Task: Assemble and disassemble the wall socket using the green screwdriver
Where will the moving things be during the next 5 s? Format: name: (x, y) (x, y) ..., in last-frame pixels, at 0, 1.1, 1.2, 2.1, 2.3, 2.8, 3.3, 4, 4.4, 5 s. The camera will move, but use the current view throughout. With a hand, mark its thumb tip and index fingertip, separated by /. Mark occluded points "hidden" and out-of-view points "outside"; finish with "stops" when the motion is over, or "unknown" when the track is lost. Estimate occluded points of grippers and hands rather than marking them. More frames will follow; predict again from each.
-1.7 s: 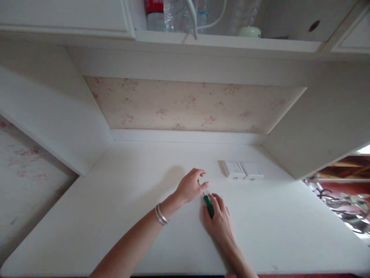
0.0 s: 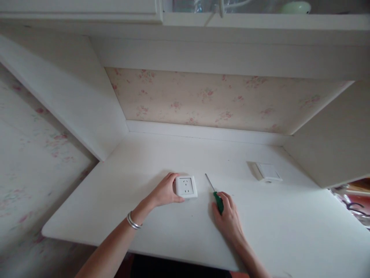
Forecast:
green-handled screwdriver: (216, 195) (218, 196) (218, 196) (218, 196) (218, 196) (221, 191) (202, 180) (188, 170) (183, 170) (188, 176)
wall socket box with dark rim: (186, 187) (187, 189) (187, 189) (187, 189) (187, 189) (188, 188) (196, 193) stops
white socket cover plate: (186, 186) (183, 180) (166, 164) (136, 147) stops
left hand: (184, 201)/(182, 176) (171, 190)/(175, 183) (155, 171)/(159, 168) (137, 154)/(138, 149) (148, 160)/(149, 155) (187, 201)/(181, 178) (192, 205)/(186, 180) stops
right hand: (216, 204)/(216, 194) (218, 204)/(222, 196) (218, 204)/(222, 196) (220, 204)/(223, 199) (224, 203)/(228, 200) (237, 184)/(234, 184) (205, 172)/(208, 170) (180, 164)/(191, 162) (180, 170)/(184, 165) (179, 167)/(190, 164)

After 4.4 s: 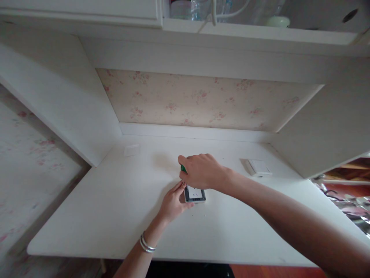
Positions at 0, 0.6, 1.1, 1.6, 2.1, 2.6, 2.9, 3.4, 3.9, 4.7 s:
green-handled screwdriver: (184, 170) (188, 176) (191, 178) (189, 174) (188, 174) (188, 174) (189, 176) stops
right hand: (181, 170)/(183, 165) (180, 167)/(189, 164) (188, 172)/(190, 167) (183, 176)/(184, 163) (181, 173)/(183, 165) (187, 178)/(181, 172) (185, 169)/(186, 169) (181, 168)/(186, 163) (180, 169)/(189, 164) (188, 173)/(182, 172)

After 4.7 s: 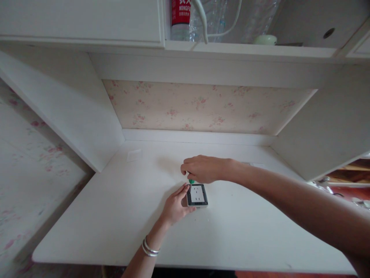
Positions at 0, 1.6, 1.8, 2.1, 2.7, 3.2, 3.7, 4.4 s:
right hand: (190, 176)/(185, 176) (189, 176)/(187, 170) (186, 176)/(191, 169) (192, 176)/(188, 170) (185, 179)/(190, 168) (182, 170)/(189, 165) (185, 175)/(188, 169) (188, 175)/(187, 167)

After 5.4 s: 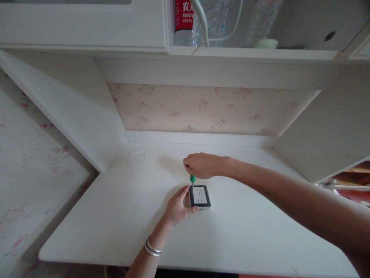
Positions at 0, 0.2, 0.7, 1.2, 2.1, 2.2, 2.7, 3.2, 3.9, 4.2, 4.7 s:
green-handled screwdriver: (193, 178) (191, 177) (193, 179) (196, 181) (201, 181) (205, 179) (237, 190) (241, 206) stops
left hand: (197, 209)/(190, 186) (198, 209)/(190, 185) (192, 198)/(193, 192) (190, 196)/(194, 194) (194, 195)/(196, 196) (194, 195)/(196, 196) (192, 193)/(196, 194) (195, 195)/(195, 197) stops
right hand: (188, 171)/(188, 170) (188, 178)/(186, 172) (192, 177)/(187, 172) (192, 173)/(190, 171) (207, 176)/(201, 178) (212, 175)/(207, 176) (249, 192)/(247, 190) (251, 209)/(250, 207) stops

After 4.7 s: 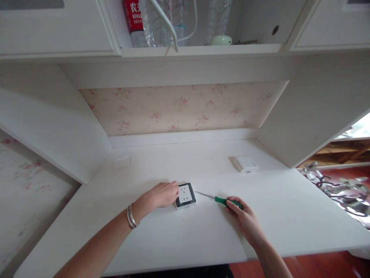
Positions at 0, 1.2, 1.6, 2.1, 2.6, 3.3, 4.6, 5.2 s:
green-handled screwdriver: (219, 200) (219, 200) (218, 188) (184, 182) (177, 182) (175, 183) (168, 179) (170, 176)
left hand: (179, 194)/(176, 196) (176, 188)/(176, 190) (180, 209)/(175, 181) (185, 208)/(178, 183) stops
right hand: (229, 201)/(229, 199) (228, 202)/(228, 200) (232, 185)/(231, 184) (186, 174)/(189, 172) (178, 175)/(179, 172) (175, 176)/(175, 172) (168, 176)/(163, 172) (173, 173)/(168, 171)

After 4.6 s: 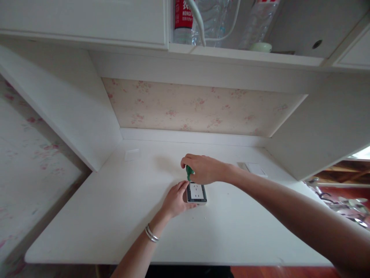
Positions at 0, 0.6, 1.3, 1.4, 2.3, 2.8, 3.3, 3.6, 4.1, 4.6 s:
green-handled screwdriver: (190, 176) (193, 173) (233, 180) (239, 186) (247, 205) (244, 205) stops
left hand: (197, 206)/(190, 181) (196, 207)/(190, 181) (190, 190)/(189, 193) (191, 191)/(189, 193) (193, 189)/(190, 193) (190, 187)/(189, 191) (189, 187)/(189, 191) (192, 189)/(188, 193) (189, 189)/(189, 193) (187, 187)/(190, 190)
right hand: (189, 173)/(184, 168) (196, 171)/(190, 168) (243, 177)/(242, 172) (249, 182)/(249, 179) (259, 201)/(258, 199) (255, 202)/(255, 200) (254, 202)/(254, 200) stops

